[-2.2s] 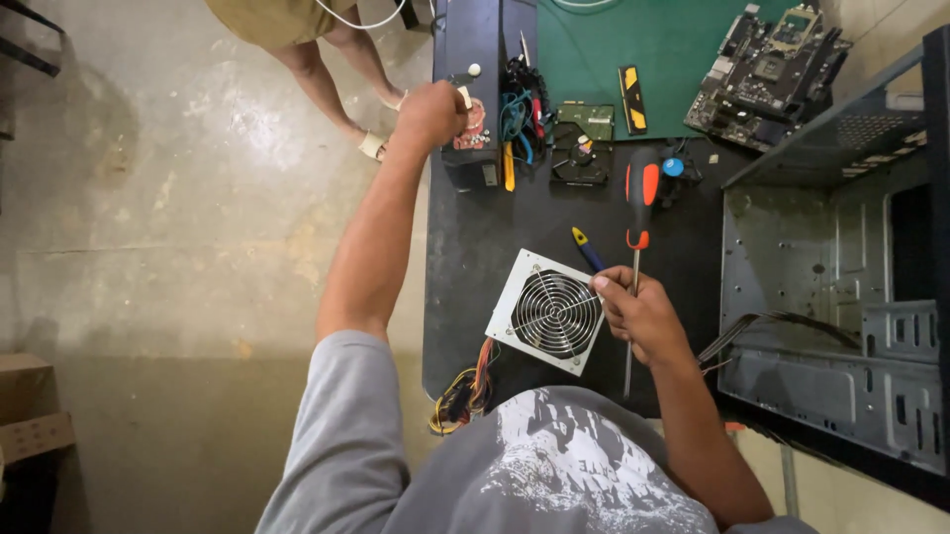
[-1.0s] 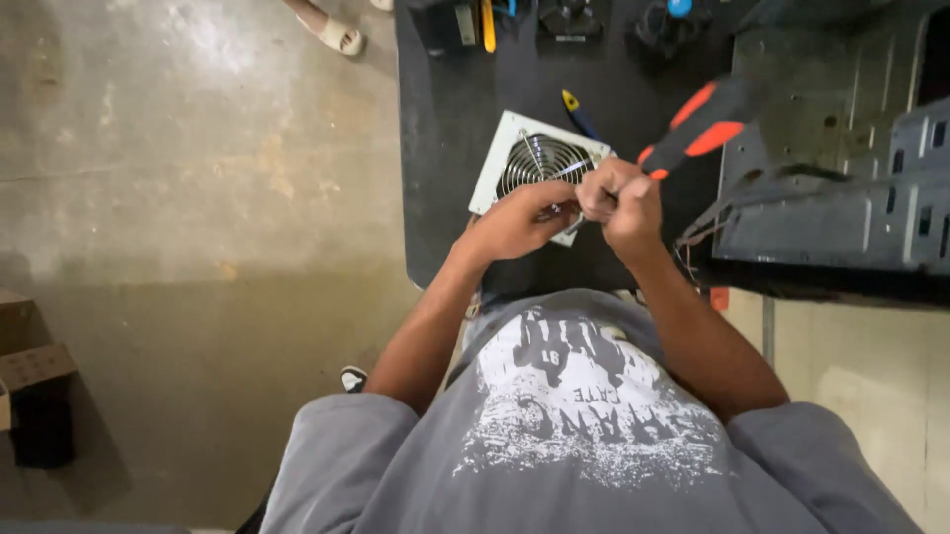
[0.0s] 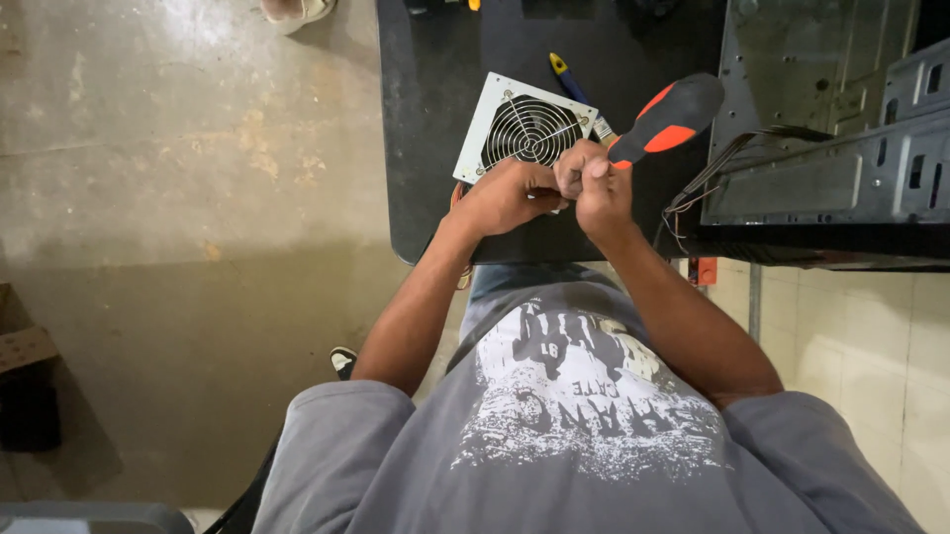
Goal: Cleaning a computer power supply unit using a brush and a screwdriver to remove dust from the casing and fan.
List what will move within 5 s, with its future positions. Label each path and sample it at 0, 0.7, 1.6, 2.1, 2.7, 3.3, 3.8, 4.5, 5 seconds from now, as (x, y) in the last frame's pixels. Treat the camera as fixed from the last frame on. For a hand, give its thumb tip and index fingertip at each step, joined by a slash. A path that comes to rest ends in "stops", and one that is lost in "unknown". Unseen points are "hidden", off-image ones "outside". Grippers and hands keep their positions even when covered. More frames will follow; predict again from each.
red and black screwdriver: (635, 142) (577, 187) (618, 220) (605, 199) (584, 205) (570, 236) (596, 216) (624, 201) (582, 214)
left hand: (562, 204)/(574, 197) (558, 215)/(558, 205) (573, 221)/(559, 214) (563, 220)/(573, 207) (560, 213)/(560, 205) (553, 229)/(544, 228) (553, 221)/(537, 219) (558, 221)/(545, 216) (553, 226)/(558, 219)
right hand: (605, 161)/(565, 186) (573, 223)/(612, 150) (698, 292)/(629, 196) (650, 243)/(589, 181) (553, 225)/(573, 204) (548, 239)/(541, 220) (545, 225)/(532, 207) (557, 215)/(568, 204) (542, 231)/(536, 217)

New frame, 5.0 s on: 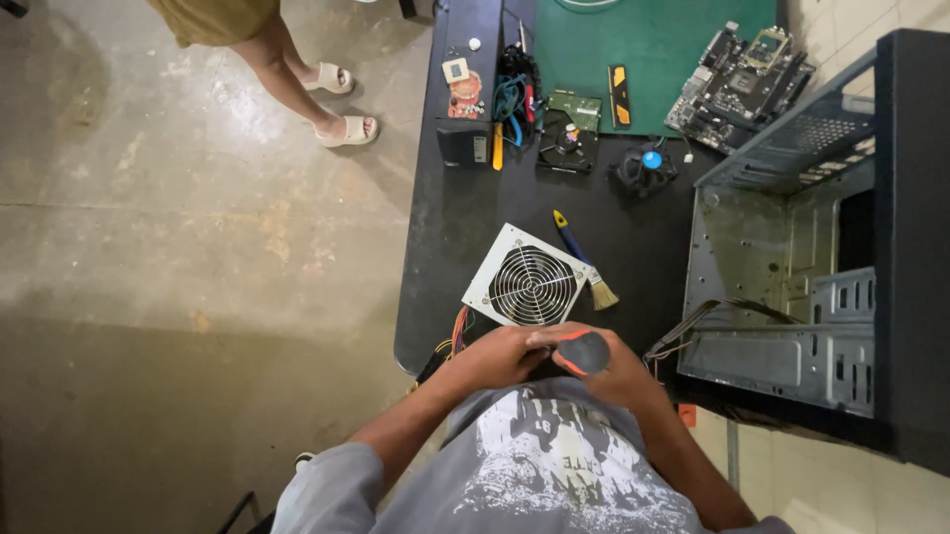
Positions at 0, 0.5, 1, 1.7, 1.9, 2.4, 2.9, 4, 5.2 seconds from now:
red and black screwdriver: (576, 353) (589, 340) (579, 323) (637, 292) (667, 281) (657, 250) (643, 222) (642, 205) (651, 198)
left hand: (547, 355)/(552, 348) (544, 353)/(537, 345) (544, 350)/(535, 342) (538, 347)/(540, 339) (536, 334)/(534, 338) (507, 245)/(505, 253) (440, 113)/(442, 107) (464, 68)/(463, 67) (455, 77)/(464, 64)
right hand: (540, 363)/(535, 350) (546, 358)/(551, 345) (545, 352)/(551, 331) (608, 330)/(602, 313) (624, 324)/(621, 306) (607, 313)/(607, 296) (596, 306)/(595, 289) (599, 303)/(596, 291) (628, 284)/(621, 273)

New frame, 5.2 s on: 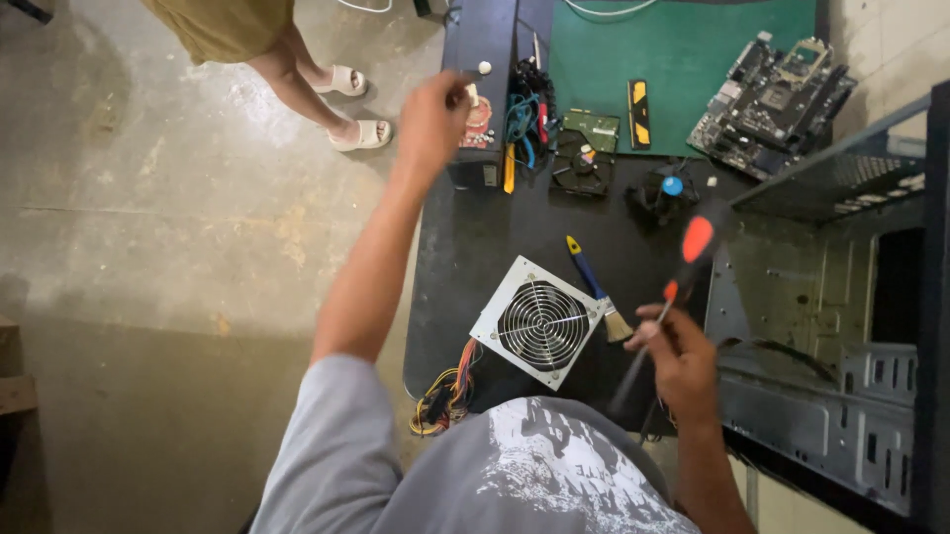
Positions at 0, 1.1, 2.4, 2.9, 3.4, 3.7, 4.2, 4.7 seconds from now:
red and black screwdriver: (671, 294) (603, 309) stops
power supply cover with fan: (539, 323) (539, 329) (548, 329) (567, 302) (566, 282) (555, 275) (507, 254) (512, 260)
left hand: (465, 105)/(476, 90) (561, 353)/(535, 314) (507, 309)/(486, 304) (535, 283)/(512, 272) (541, 267)/(514, 238) (521, 255)/(504, 235) (468, 256)/(468, 242) (468, 262)/(468, 245)
right hand: (645, 327)/(638, 313) (606, 324)/(629, 305) (572, 339)/(604, 314) (593, 300)/(625, 280) (599, 281)/(614, 265) (558, 348)/(562, 354) (482, 309)/(491, 301) (475, 302)/(492, 282)

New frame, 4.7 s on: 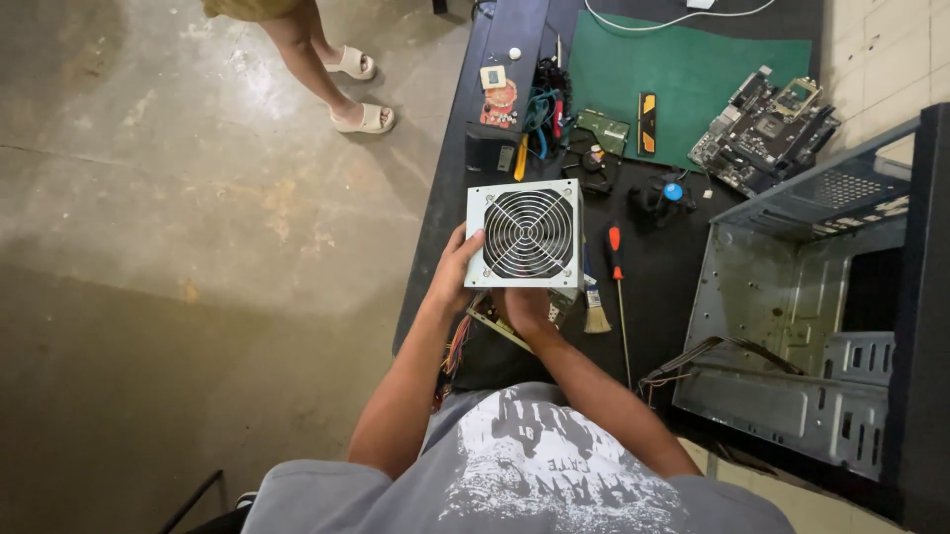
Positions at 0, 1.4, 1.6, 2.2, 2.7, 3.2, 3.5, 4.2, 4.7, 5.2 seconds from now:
blue and yellow paintbrush: (592, 294) (592, 294) (592, 294) (592, 294) (589, 271) (637, 295) (748, 334) (696, 325) (699, 282) (641, 289)
power supply cover with fan: (525, 234) (534, 239) (521, 268) (500, 251) (462, 242) (468, 245) (496, 246) (528, 278) (555, 268) (555, 288)
left hand: (482, 232)/(480, 219) (460, 208)/(522, 217) (430, 238)/(518, 230) (486, 259)/(468, 233) (435, 234)/(431, 215) (424, 234)/(445, 216) (459, 243)/(453, 210) (497, 247)/(478, 228) (518, 293)/(476, 211) (536, 299)/(504, 211)
right hand: (484, 272)/(501, 256) (571, 334)/(568, 321) (559, 352)/(544, 339) (640, 304)/(633, 283) (580, 314)/(595, 296) (610, 323)/(616, 307) (661, 310)/(667, 291) (626, 298)/(620, 267) (626, 261)/(622, 245) (567, 272)/(565, 254)

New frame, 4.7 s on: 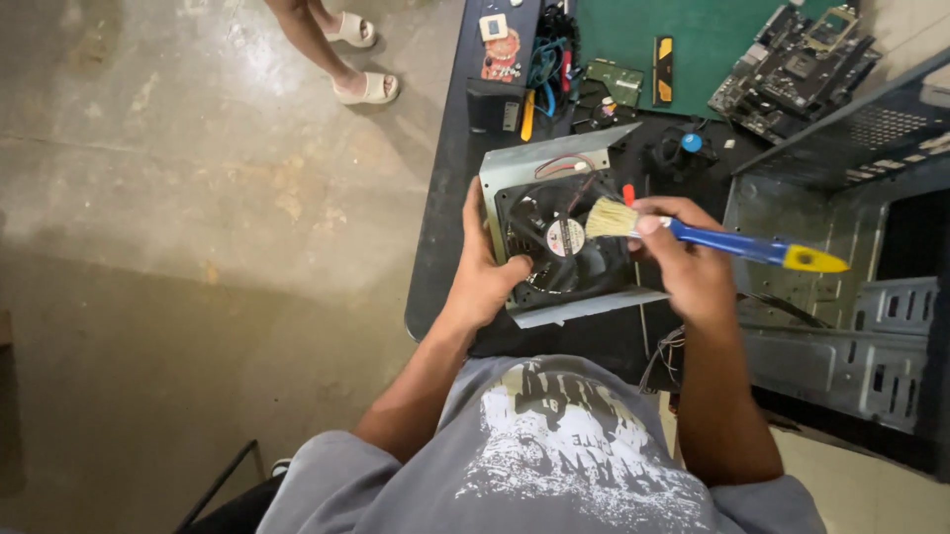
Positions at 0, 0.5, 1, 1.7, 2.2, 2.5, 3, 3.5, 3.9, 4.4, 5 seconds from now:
blue and yellow paintbrush: (712, 239) (641, 245) (626, 267) (563, 313) (521, 290) (521, 277) (567, 270) (533, 238) (499, 224) (496, 247) (435, 289)
power supply cover with fan: (564, 234) (563, 255) (572, 257) (539, 259) (510, 270) (490, 272) (498, 259) (472, 233) (466, 197) (473, 205) (466, 195)
left hand: (526, 262)/(480, 178) (544, 267)/(507, 177) (546, 264)/(512, 176) (518, 287)/(495, 206) (484, 285)/(466, 205) (469, 276)/(452, 194) (460, 270)/(441, 197) (439, 238)/(395, 165) (435, 212)/(377, 139) (442, 221)/(389, 146) (435, 220)/(374, 145)
right hand: (638, 223)/(634, 207) (576, 238)/(574, 219) (576, 244)/(569, 227) (545, 287)/(542, 272) (517, 266)/(511, 265) (518, 242)/(515, 238) (542, 245)/(547, 239) (508, 229)/(512, 215) (473, 223)/(471, 210) (464, 267)/(466, 251) (448, 276)/(449, 263)

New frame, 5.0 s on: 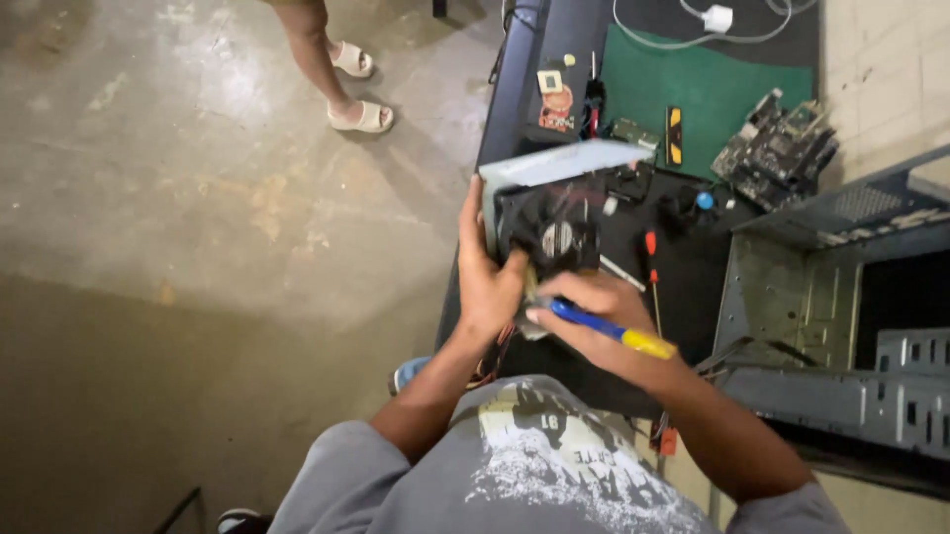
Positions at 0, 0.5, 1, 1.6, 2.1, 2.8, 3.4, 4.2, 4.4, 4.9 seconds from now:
blue and yellow paintbrush: (594, 322) (628, 287) (631, 258) (742, 230) (685, 224) (802, 214) (653, 157) (816, 225) (761, 212) (680, 184)
power supply cover with fan: (554, 234) (561, 252) (554, 254) (551, 251) (569, 257) (575, 264) (593, 297) (561, 279) (559, 276) (573, 283)
left hand: (516, 255)/(470, 181) (529, 274)/(487, 195) (524, 268)/(482, 187) (508, 262)/(475, 194) (529, 273)/(490, 194) (531, 272)/(526, 205) (545, 297)/(561, 224) (521, 284)/(527, 218) (523, 282)/(530, 216) (552, 293)/(563, 225)
right hand: (542, 310)/(542, 298) (566, 259)/(574, 242) (596, 244)/(593, 219) (712, 202)/(714, 207) (635, 207)/(650, 191) (770, 181)/(785, 176) (603, 220)/(629, 150) (833, 249)/(756, 204) (713, 233)/(721, 194) (640, 224)/(647, 182)

